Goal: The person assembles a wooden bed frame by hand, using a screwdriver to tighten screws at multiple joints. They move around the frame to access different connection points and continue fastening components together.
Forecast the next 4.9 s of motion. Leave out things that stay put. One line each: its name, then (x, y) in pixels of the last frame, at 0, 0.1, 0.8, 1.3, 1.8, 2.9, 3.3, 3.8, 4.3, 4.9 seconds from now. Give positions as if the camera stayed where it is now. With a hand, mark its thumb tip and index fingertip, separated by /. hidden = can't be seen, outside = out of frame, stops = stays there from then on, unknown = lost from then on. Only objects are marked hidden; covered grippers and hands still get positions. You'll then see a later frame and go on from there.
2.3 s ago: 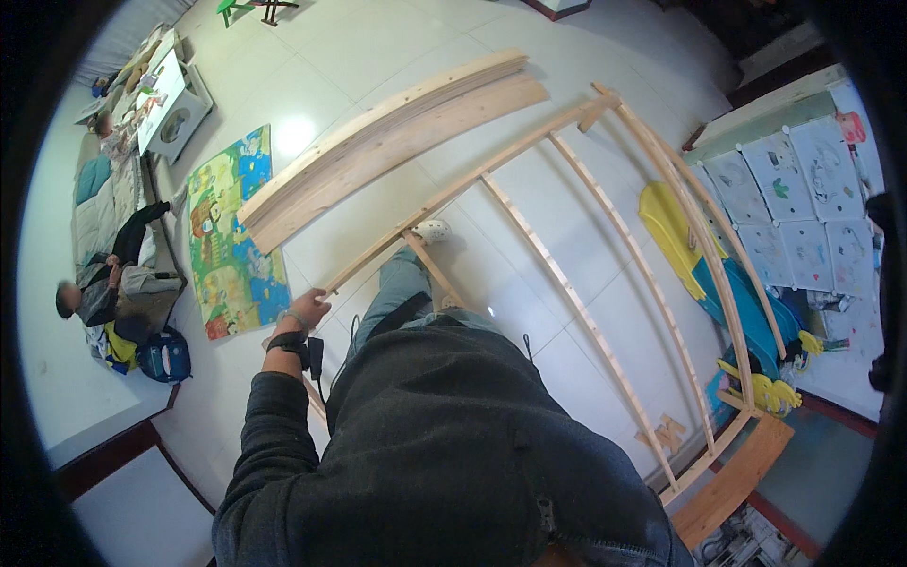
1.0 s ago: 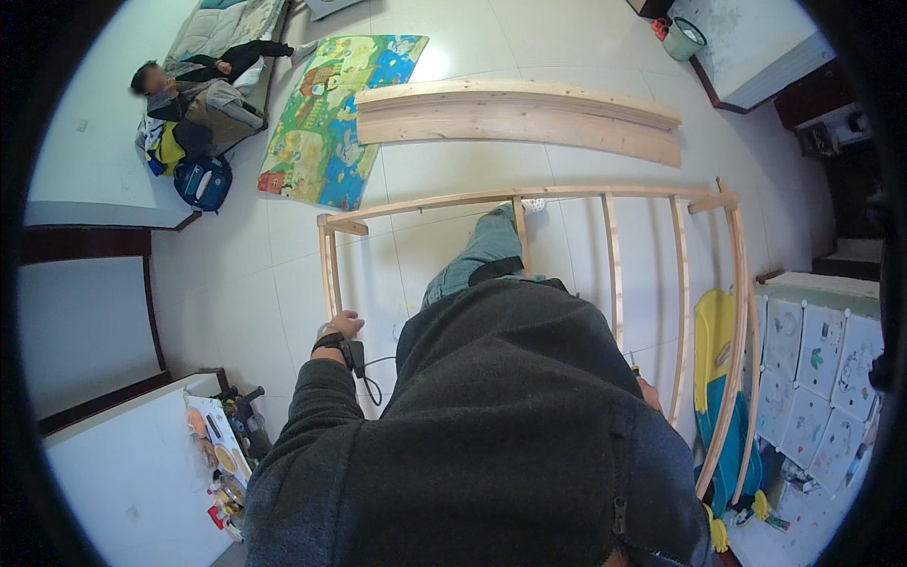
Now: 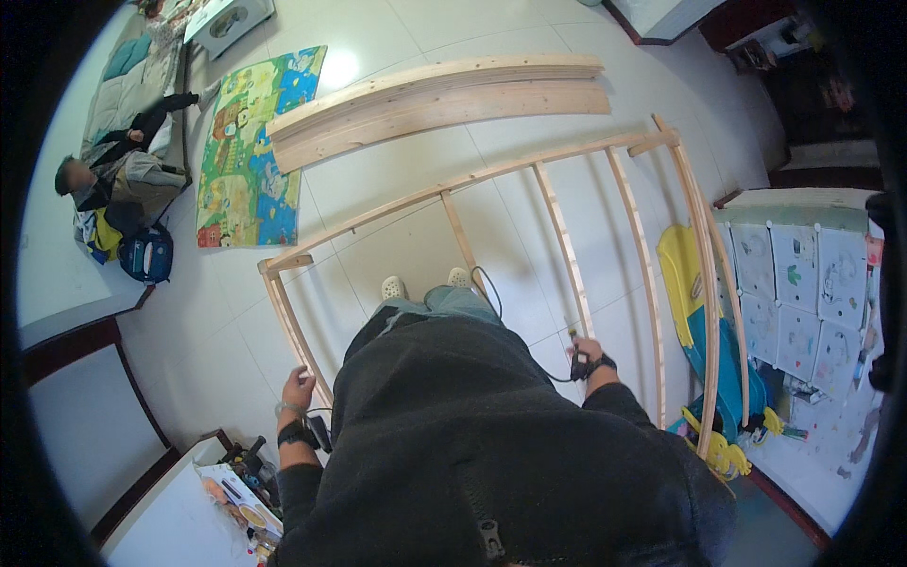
yellow and black screwdriver: (572, 335) (573, 304) (337, 299) (598, 238) (667, 259) (634, 251) (569, 362) (612, 258) (551, 175) (679, 474)
left hand: (313, 380)/(305, 370) (316, 399)/(308, 390) (318, 416)/(312, 408) (310, 414)/(307, 406) (283, 360)/(280, 350) (303, 349)/(300, 340) (298, 359)/(294, 350) (287, 330)/(283, 318) (299, 376)/(295, 366) (264, 320)/(262, 308)
right hand: (573, 336)/(571, 342) (570, 307)/(568, 318) (343, 294)/(355, 305) (593, 241)/(585, 242) (672, 254)/(665, 257) (634, 252)/(625, 253) (572, 358)/(563, 363) (609, 263)/(597, 269) (554, 184)/(545, 194) (680, 478)/(678, 474)

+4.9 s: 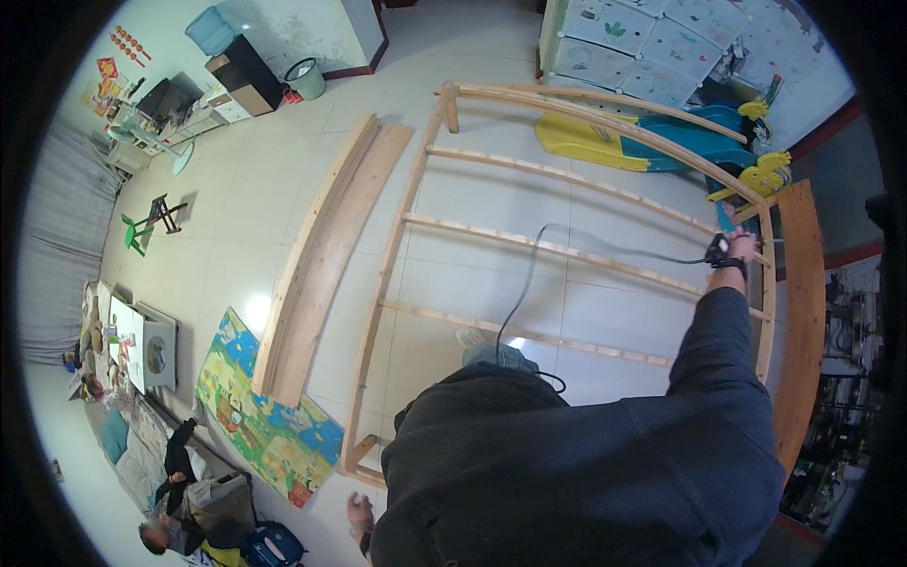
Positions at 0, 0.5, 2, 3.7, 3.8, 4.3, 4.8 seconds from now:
yellow and black screwdriver: (738, 230) (518, 360) (483, 295) (464, 383) (471, 380) (447, 379) (455, 313)
left hand: (366, 495)/(359, 489) (454, 531)/(447, 527) (347, 521)/(334, 511) (324, 288)/(328, 280) (327, 286)/(330, 278) (374, 268)/(388, 249) (440, 235)/(444, 224)
right hand: (743, 230)/(738, 230) (531, 358)/(536, 364) (496, 326)/(500, 323) (449, 391)/(452, 394) (456, 388)/(459, 392) (440, 383)/(447, 392) (451, 318)/(463, 323)

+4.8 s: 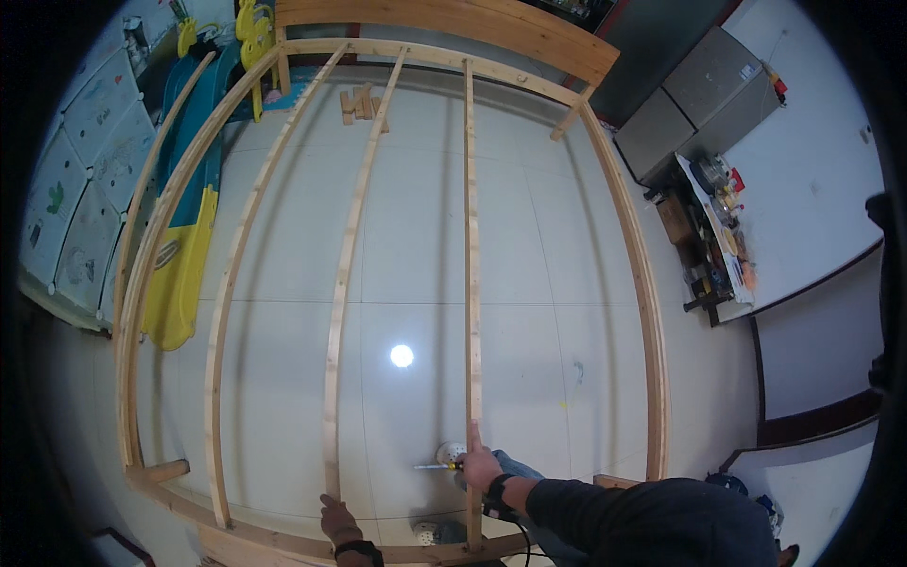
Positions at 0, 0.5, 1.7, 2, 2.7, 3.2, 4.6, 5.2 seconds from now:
yellow and black screwdriver: (452, 465) (457, 468) (590, 369) (496, 313) (457, 515) stops
left hand: (344, 504)/(325, 501) (346, 506)/(322, 496) (451, 564)/(428, 560) (379, 562)/(379, 552) (385, 549)/(375, 561) stops
right hand: (461, 469)/(462, 451) (466, 463)/(476, 425) (597, 372)/(599, 368) (511, 320)/(507, 308) (457, 506)/(459, 500) (462, 520)/(464, 513) (466, 510)/(468, 507) (456, 507)/(467, 509)

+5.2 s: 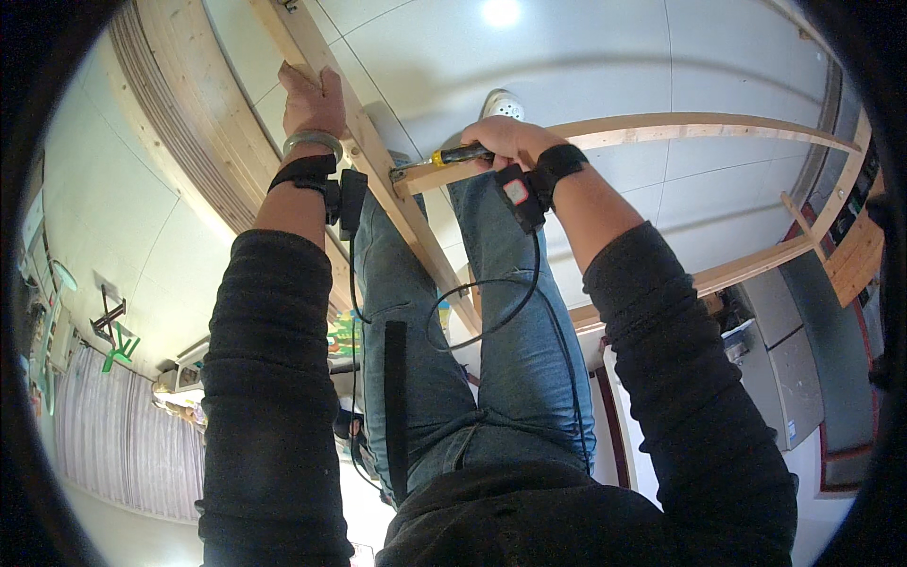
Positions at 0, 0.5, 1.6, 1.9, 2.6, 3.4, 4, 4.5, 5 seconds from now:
yellow and black screwdriver: (442, 157) (444, 153) (444, 151) (445, 148) (445, 148) (420, 81) (504, 45) (501, 38) (463, 148)
left hand: (329, 67)/(289, 63) (331, 67)/(290, 64) (331, 65)/(292, 61) (332, 65)/(290, 62) (333, 63)/(292, 60) (334, 65)/(293, 62) (333, 67)/(292, 63) (323, 78)/(288, 75) (350, 88)/(293, 67)
right hand: (468, 143)/(473, 161) (468, 137)/(462, 162) (458, 126)/(463, 132) (472, 121)/(481, 150) (459, 133)/(476, 129) (438, 144)/(444, 145) (507, 76)/(516, 78) (505, 48)/(512, 48) (482, 143)/(493, 139)

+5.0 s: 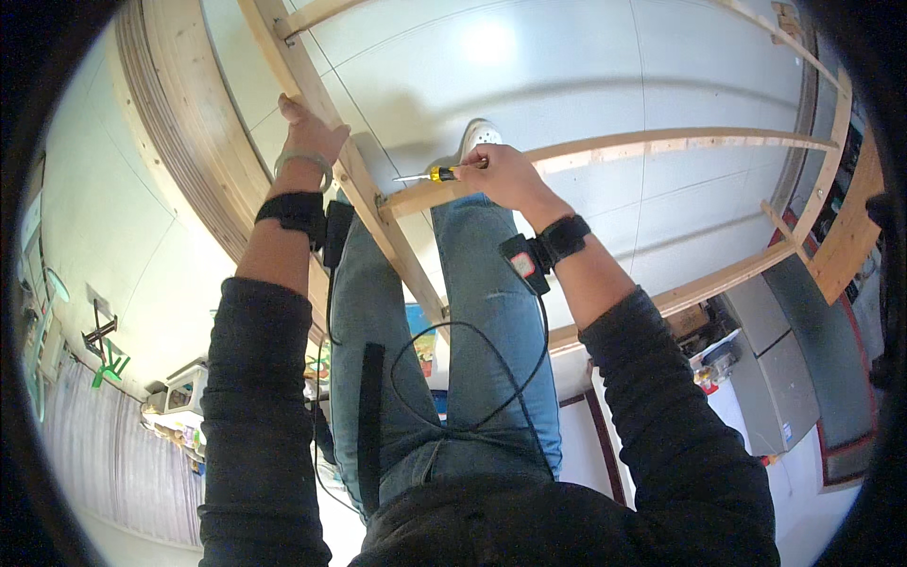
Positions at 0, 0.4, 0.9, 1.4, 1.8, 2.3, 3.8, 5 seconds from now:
yellow and black screwdriver: (441, 174) (431, 189) (424, 188) stops
left hand: (340, 119)/(290, 98) (349, 143)/(330, 128) (347, 148)/(311, 153) (348, 144)/(312, 144) (345, 145)/(316, 134) (347, 148)/(317, 134) (343, 151)/(313, 132) (342, 150)/(312, 127)
right hand: (457, 169)/(468, 166) (448, 177)/(460, 191) (439, 180)/(454, 190) (436, 179)/(456, 193) (437, 175)/(451, 186) (449, 186)/(442, 181) (434, 176)/(453, 182) (449, 155)/(444, 178)

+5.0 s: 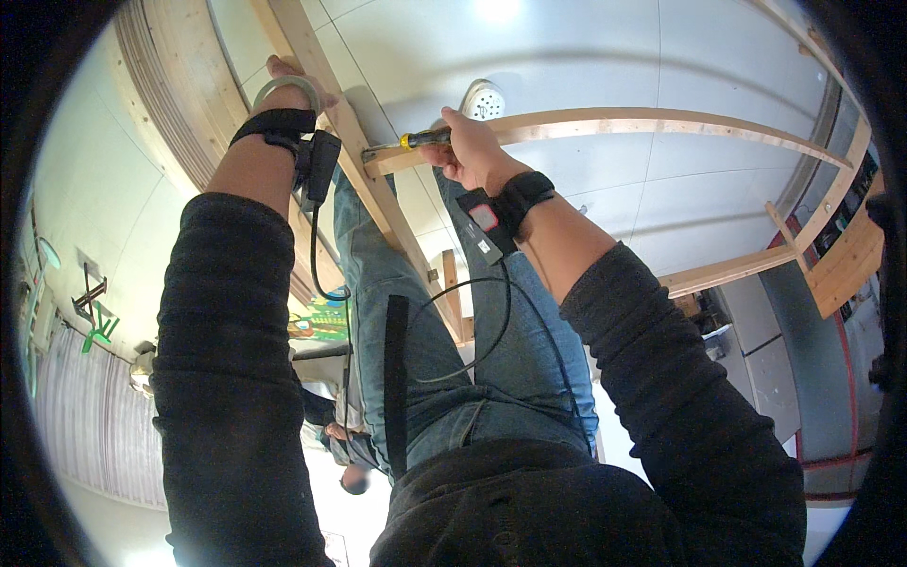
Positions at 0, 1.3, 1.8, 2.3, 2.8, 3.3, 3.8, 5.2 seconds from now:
yellow and black screwdriver: (411, 140) (411, 137) (408, 130) (404, 122) (405, 127) (405, 123) (445, 97) (379, 101)
right hand: (445, 110)/(438, 134) (433, 130)/(444, 122) (429, 115)/(439, 112) (421, 103)/(423, 102) (418, 114)/(426, 106) (419, 112)/(428, 100) (466, 79)/(480, 84) (358, 62)/(392, 60)

